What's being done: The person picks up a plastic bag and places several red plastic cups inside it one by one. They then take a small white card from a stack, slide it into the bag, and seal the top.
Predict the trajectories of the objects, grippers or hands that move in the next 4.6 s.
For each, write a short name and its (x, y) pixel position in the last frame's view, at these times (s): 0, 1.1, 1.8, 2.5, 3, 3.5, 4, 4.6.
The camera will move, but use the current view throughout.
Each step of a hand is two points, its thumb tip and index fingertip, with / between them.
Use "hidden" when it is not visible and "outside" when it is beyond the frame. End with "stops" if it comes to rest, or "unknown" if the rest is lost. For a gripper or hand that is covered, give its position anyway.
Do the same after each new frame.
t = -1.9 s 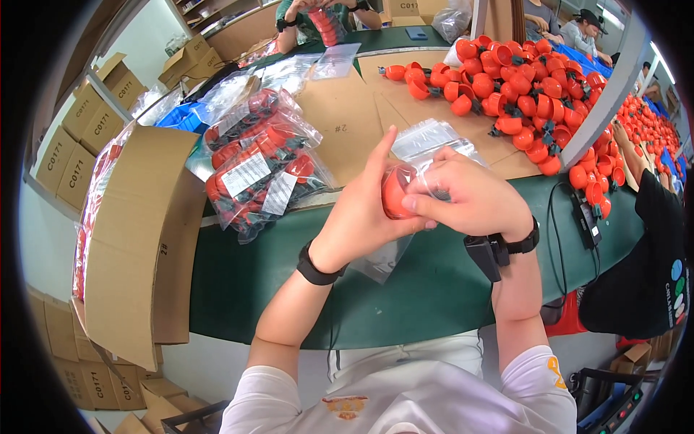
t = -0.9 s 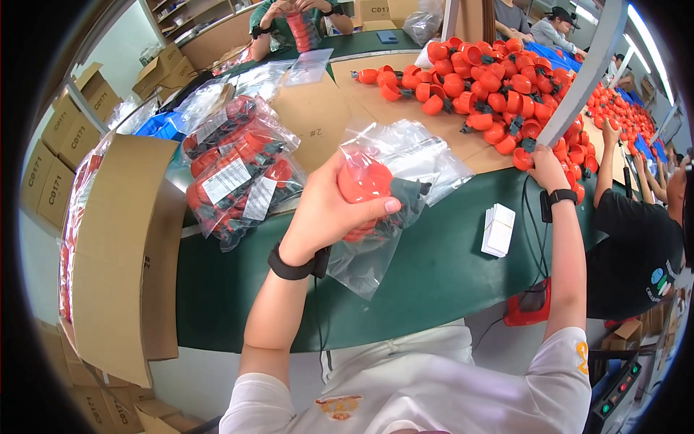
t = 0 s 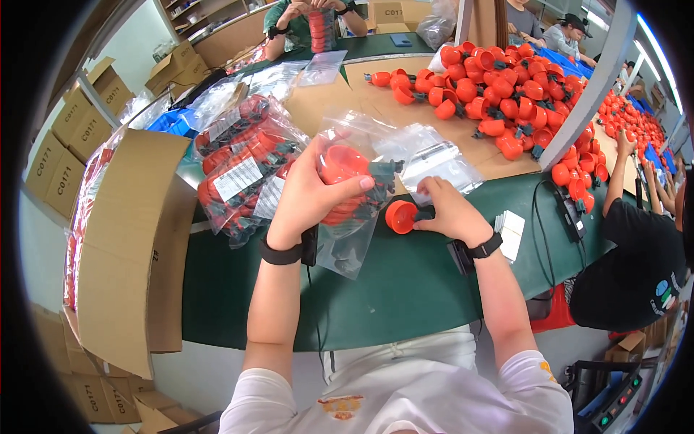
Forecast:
red plastic cup with dark valve: (401, 217) (414, 188) (387, 157) (399, 192) (388, 181) (386, 178) (386, 185) (380, 192)
left hand: (370, 181)/(346, 138) (396, 223)/(382, 160) (409, 185)/(385, 143) (422, 201)/(401, 162) (413, 187)/(388, 150) (411, 187)/(383, 148) (414, 196)/(382, 150) (414, 191)/(385, 143)
right hand: (421, 226)/(419, 187) (454, 189)/(446, 162) (428, 160)/(425, 143) (420, 196)/(416, 194) (425, 177)/(429, 167) (418, 180)/(422, 142) (398, 157)/(414, 165) (372, 180)/(409, 195)

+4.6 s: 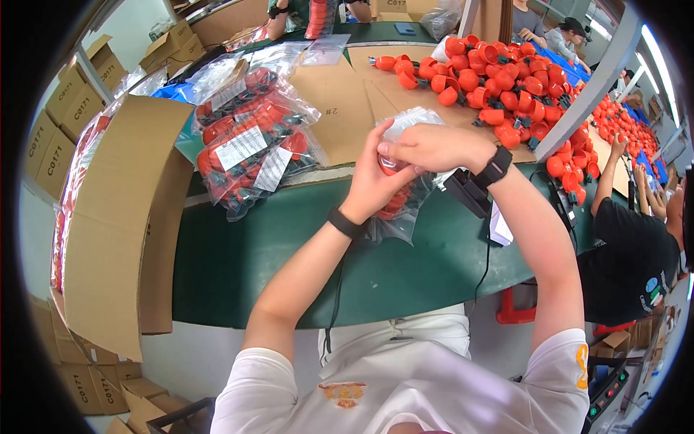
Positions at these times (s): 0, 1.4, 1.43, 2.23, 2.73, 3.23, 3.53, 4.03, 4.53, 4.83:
red plastic cup with dark valve: (390, 164) (399, 159) (397, 158) (373, 136) (375, 136) (364, 134) (373, 140) (385, 151) (390, 157) (386, 160)
left hand: (419, 168)/(392, 120) (420, 174)/(404, 140) (417, 171)/(401, 140) (373, 129)/(383, 123) (381, 137)/(382, 112) (387, 136)/(378, 124) (392, 146)/(382, 131) (406, 161)/(385, 136) (412, 168)/(392, 141) (410, 170)/(391, 144)
right hand: (380, 153)/(413, 171) (392, 131)/(411, 135) (395, 128)/(413, 127) (395, 186)/(397, 153) (404, 183)/(400, 157) (402, 180)/(407, 147) (399, 164)/(410, 147) (422, 157)/(427, 144) (419, 155)/(419, 149) (450, 134)/(445, 128)

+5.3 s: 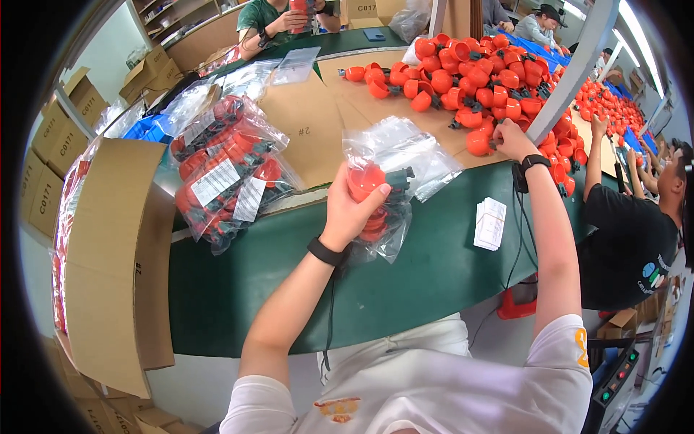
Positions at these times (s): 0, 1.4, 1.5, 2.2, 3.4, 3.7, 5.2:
red plastic cup with dark valve: (365, 180) (385, 194) (383, 194) hidden hidden hidden hidden
red plastic cup with dark valve: (479, 142) (403, 177) (398, 180) (385, 177) (369, 180) (364, 176) (363, 171)
left hand: (388, 186)/(371, 169) (412, 204)/(391, 169) (413, 203)/(391, 168) (406, 193)/(382, 162) (403, 188)/(372, 146) (395, 183)/(369, 148) (383, 176)/(364, 152)
right hand: (500, 144)/(496, 132) (445, 169)/(435, 151) (437, 168)/(429, 151) (432, 155)/(433, 151) (381, 173)/(391, 167) (382, 175)/(390, 169) (388, 181)/(404, 163)

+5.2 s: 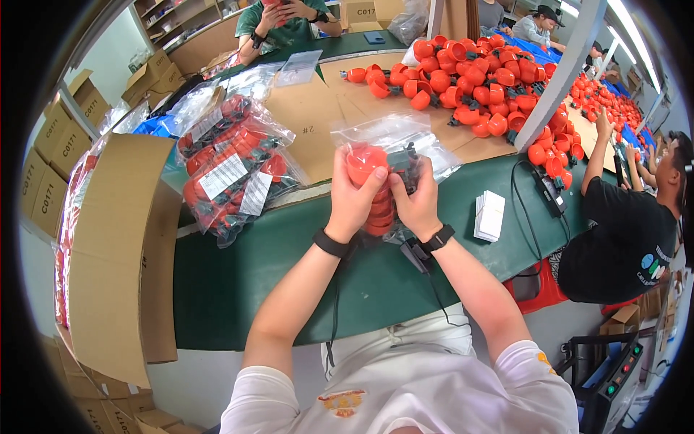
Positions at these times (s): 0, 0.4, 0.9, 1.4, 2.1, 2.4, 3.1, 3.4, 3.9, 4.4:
red plastic cup with dark valve: (365, 163) (370, 164) (362, 168) (368, 166) (387, 177) (391, 184) hidden hidden hidden hidden
red plastic cup with dark valve: (483, 127) (488, 126) (465, 137) (469, 194) (425, 145) (406, 164) (407, 169) (394, 165) (378, 175) (361, 158)
left hand: (385, 168)/(366, 147) (383, 166)/(368, 146) (377, 170)/(361, 152) (384, 169)/(367, 151) (417, 191)/(386, 156) (419, 191)/(390, 154) (425, 193)/(398, 146) (417, 185)/(393, 145) (419, 186)/(392, 142) (391, 163)/(364, 131)
right hand: (389, 174)/(404, 157) (488, 124)/(495, 104) (454, 160)/(468, 140) (478, 192)/(464, 171) (449, 131)/(452, 116) (434, 138)/(444, 139) (434, 143)/(430, 139) (388, 124)/(410, 149) (379, 164)/(410, 174) (492, 110)/(492, 108)

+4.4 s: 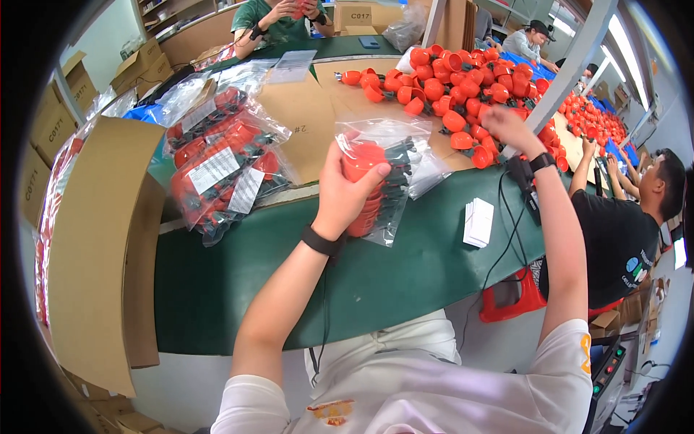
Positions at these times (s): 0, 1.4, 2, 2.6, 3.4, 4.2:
red plastic cup with dark valve: (363, 159) (364, 163) (373, 177) hidden hidden hidden
red plastic cup with dark valve: hidden (441, 169) (384, 157) (374, 166) (377, 163) (374, 154)
left hand: (387, 167)/(361, 134) (389, 176)/(357, 135) (407, 187)/(381, 141) (401, 180)/(378, 145) (399, 187)/(380, 144) (388, 176)/(370, 141)
right hand: (482, 121)/(481, 119) (461, 186)/(465, 169) (420, 159)/(418, 146) (383, 164)/(394, 165) (404, 179)/(388, 174) (476, 245)/(478, 225)

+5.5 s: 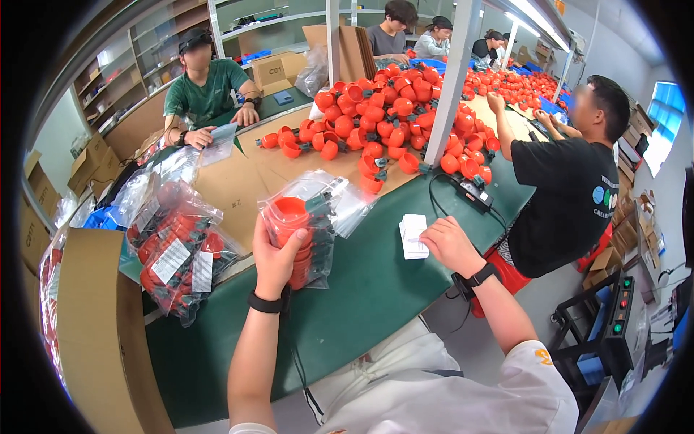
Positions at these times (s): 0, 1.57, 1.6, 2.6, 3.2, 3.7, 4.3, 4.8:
red plastic cup with dark valve: (288, 213) (285, 215) (285, 214) (286, 213) (292, 208) (287, 207) (304, 220) (304, 219)
small white card: (414, 235) (413, 236) (413, 236) (417, 243) (424, 211) (403, 225) (359, 183) (324, 216)
left hand: (302, 229)/(283, 204) (299, 230)/(279, 205) (298, 231)/(278, 206) (298, 228)/(281, 203) (305, 225)/(286, 199) (299, 223)/(281, 197) (321, 241)/(300, 203) (328, 239)/(307, 200)
right hand: (425, 242)/(425, 239) (420, 250)/(424, 247) (417, 251)/(422, 249) (413, 231)/(414, 226) (432, 204)/(433, 199) (442, 215)/(427, 221) (373, 162)/(365, 154) (325, 202)/(317, 201)

